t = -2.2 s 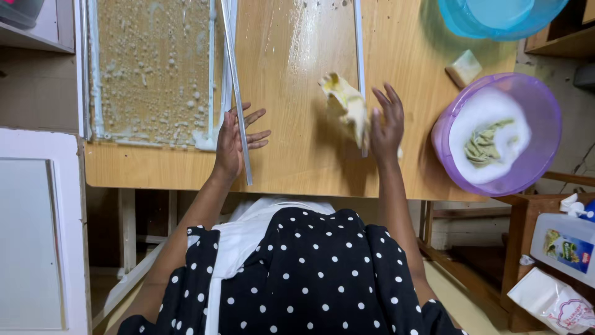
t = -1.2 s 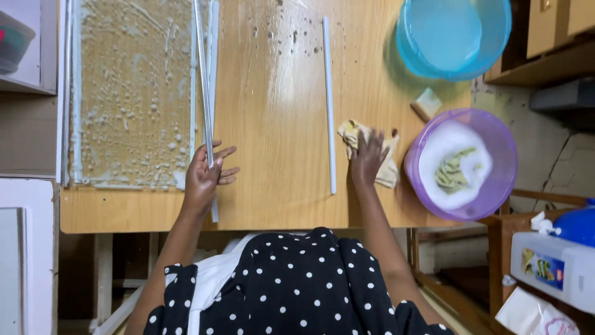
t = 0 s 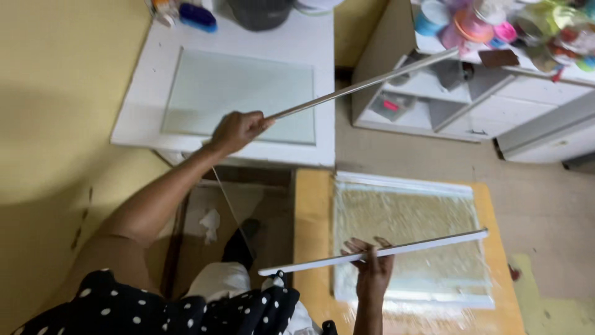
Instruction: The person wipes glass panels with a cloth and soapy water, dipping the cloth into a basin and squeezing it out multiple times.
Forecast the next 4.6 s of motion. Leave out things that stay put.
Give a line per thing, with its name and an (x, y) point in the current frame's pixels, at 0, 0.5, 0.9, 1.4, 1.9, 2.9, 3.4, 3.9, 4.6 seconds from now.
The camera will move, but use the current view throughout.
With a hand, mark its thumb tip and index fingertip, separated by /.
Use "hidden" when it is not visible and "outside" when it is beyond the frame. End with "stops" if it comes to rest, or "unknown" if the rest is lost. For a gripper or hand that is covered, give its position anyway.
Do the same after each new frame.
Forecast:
glass panel with edge trims: (358, 172) (284, 104) (269, 108) (244, 99) (238, 92) (247, 98) stops
glass panel with edge trims: (411, 242) (411, 242) (411, 242) (411, 242) (411, 242) (411, 242) (411, 242) (418, 244) (424, 244)
left hand: (271, 122)/(253, 132) (203, 95)/(201, 101) (234, 152)/(245, 161) (239, 141)/(253, 144) (242, 136)/(254, 138) (259, 148)/(262, 159) (353, 210)/(360, 203) (358, 189)/(359, 177) (364, 190)/(354, 182)
right hand: (373, 247)/(376, 241) (320, 130)/(320, 131) (285, 39)/(286, 44) (218, 47)/(228, 51) (236, 71)/(237, 69) (327, 226)/(335, 216) outside/(344, 331) (355, 309)/(358, 305) (386, 298)/(371, 295)

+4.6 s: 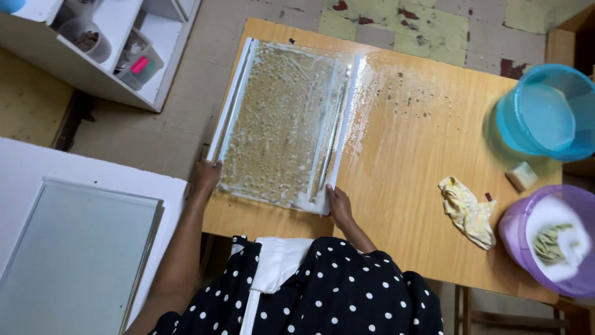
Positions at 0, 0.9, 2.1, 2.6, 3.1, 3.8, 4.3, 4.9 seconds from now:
pale yellow cloth: (468, 213) (468, 213) (432, 197) (403, 219) (455, 210) (502, 124) (563, 109) (444, 137)
glass panel with edge trims: (286, 126) (369, 143) (400, 148) stops
left hand: (222, 163)/(212, 169) (309, 164)/(308, 175) (348, 195)/(344, 178) (374, 202)/(365, 177) (370, 208)/(366, 185) (379, 196)/(365, 181) (371, 193)/(357, 177) (363, 195)/(355, 178)
right hand: (325, 185)/(321, 192) (418, 213)/(424, 202) (415, 195)/(424, 183) (390, 224)/(391, 205) (471, 200)/(476, 193) (491, 139)/(497, 118) (592, 98)/(573, 99) (452, 124)/(443, 120)

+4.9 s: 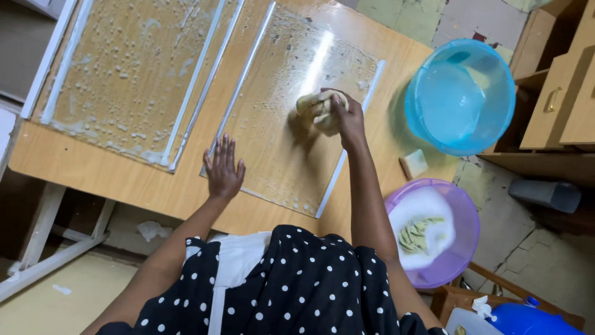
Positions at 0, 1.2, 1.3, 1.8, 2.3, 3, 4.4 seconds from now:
pale yellow cloth: (322, 110) (277, 100) (268, 134) (369, 77) (289, 31) (334, 162) (363, 196)
left hand: (241, 162)/(233, 141) (235, 162)/(229, 141) (234, 162)/(229, 141) (234, 163)/(229, 142) (236, 163)/(229, 142) (243, 165)/(233, 144) (218, 157)/(211, 143)
right hand: (329, 95)/(323, 87) (269, 109)/(280, 91) (262, 141)/(255, 123) (353, 66)/(370, 59) (261, 21)/(265, 12) (314, 155)/(329, 145) (323, 201)/(328, 195)

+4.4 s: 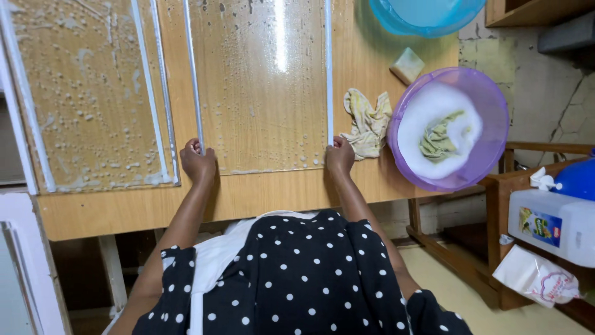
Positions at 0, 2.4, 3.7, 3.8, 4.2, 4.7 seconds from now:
pale yellow cloth: (366, 124) (342, 99) (317, 27) outside (190, 28) (187, 34)
glass panel with edge trims: (264, 73) (161, 107) (253, 78) stops
left hand: (211, 152)/(197, 141) (103, 135)/(80, 112) (202, 126)/(185, 110) stops
right hand: (329, 147)/(332, 139) (345, 100)/(348, 90) (309, 27)/(310, 6) outside (175, 16)/(175, 20) (173, 39)/(162, 29)

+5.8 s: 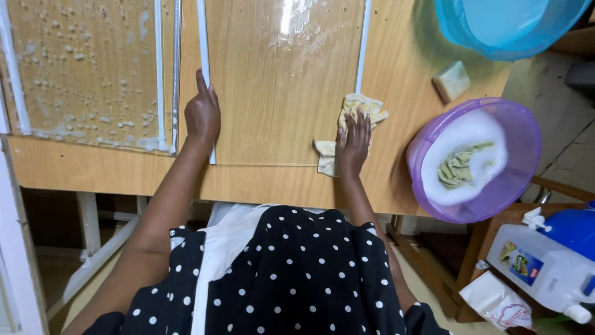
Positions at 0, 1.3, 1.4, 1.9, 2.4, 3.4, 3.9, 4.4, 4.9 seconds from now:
pale yellow cloth: (351, 126) (397, 112) (418, 88) (537, 34) outside (468, 14) (311, 171) (229, 176) (320, 187)
left hand: (210, 89)/(197, 74) (393, 84)/(402, 89) (419, 98)/(422, 88) (526, 43)/(545, 36) outside (455, 41)/outside (277, 159)/(280, 149) (218, 194)/(214, 167) (299, 212)/(312, 186)
right hand: (341, 130)/(344, 116) (409, 118)/(420, 93) (444, 69)/(444, 55) outside outside unknown

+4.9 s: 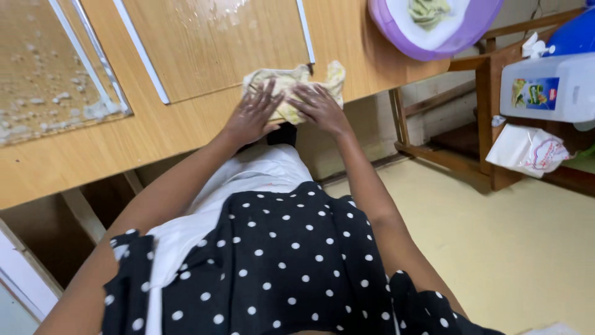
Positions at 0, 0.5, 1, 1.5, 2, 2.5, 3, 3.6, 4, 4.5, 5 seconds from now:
pale yellow cloth: (293, 91) (313, 93) (325, 77) (306, 39) (289, 18) outside (237, 48) (204, 90) (254, 52) outside outside
left hand: (282, 128)/(283, 94) (311, 91)/(308, 84) (319, 55)/(312, 61) (295, 19)/outside (180, 47)/(141, 30) (164, 49)/(125, 32) (167, 59)/(139, 39) (181, 79)/(182, 66) (223, 40)/(217, 24) (151, 43)/(118, 35) (160, 47)/(125, 39)
right hand: (296, 113)/(288, 99) (318, 107)/(320, 96) (350, 74)/(347, 64) (326, 35)/(324, 2) outside outside (219, 31)/(230, 2) (223, 81)/(220, 70) (306, 4)/outside outside outside

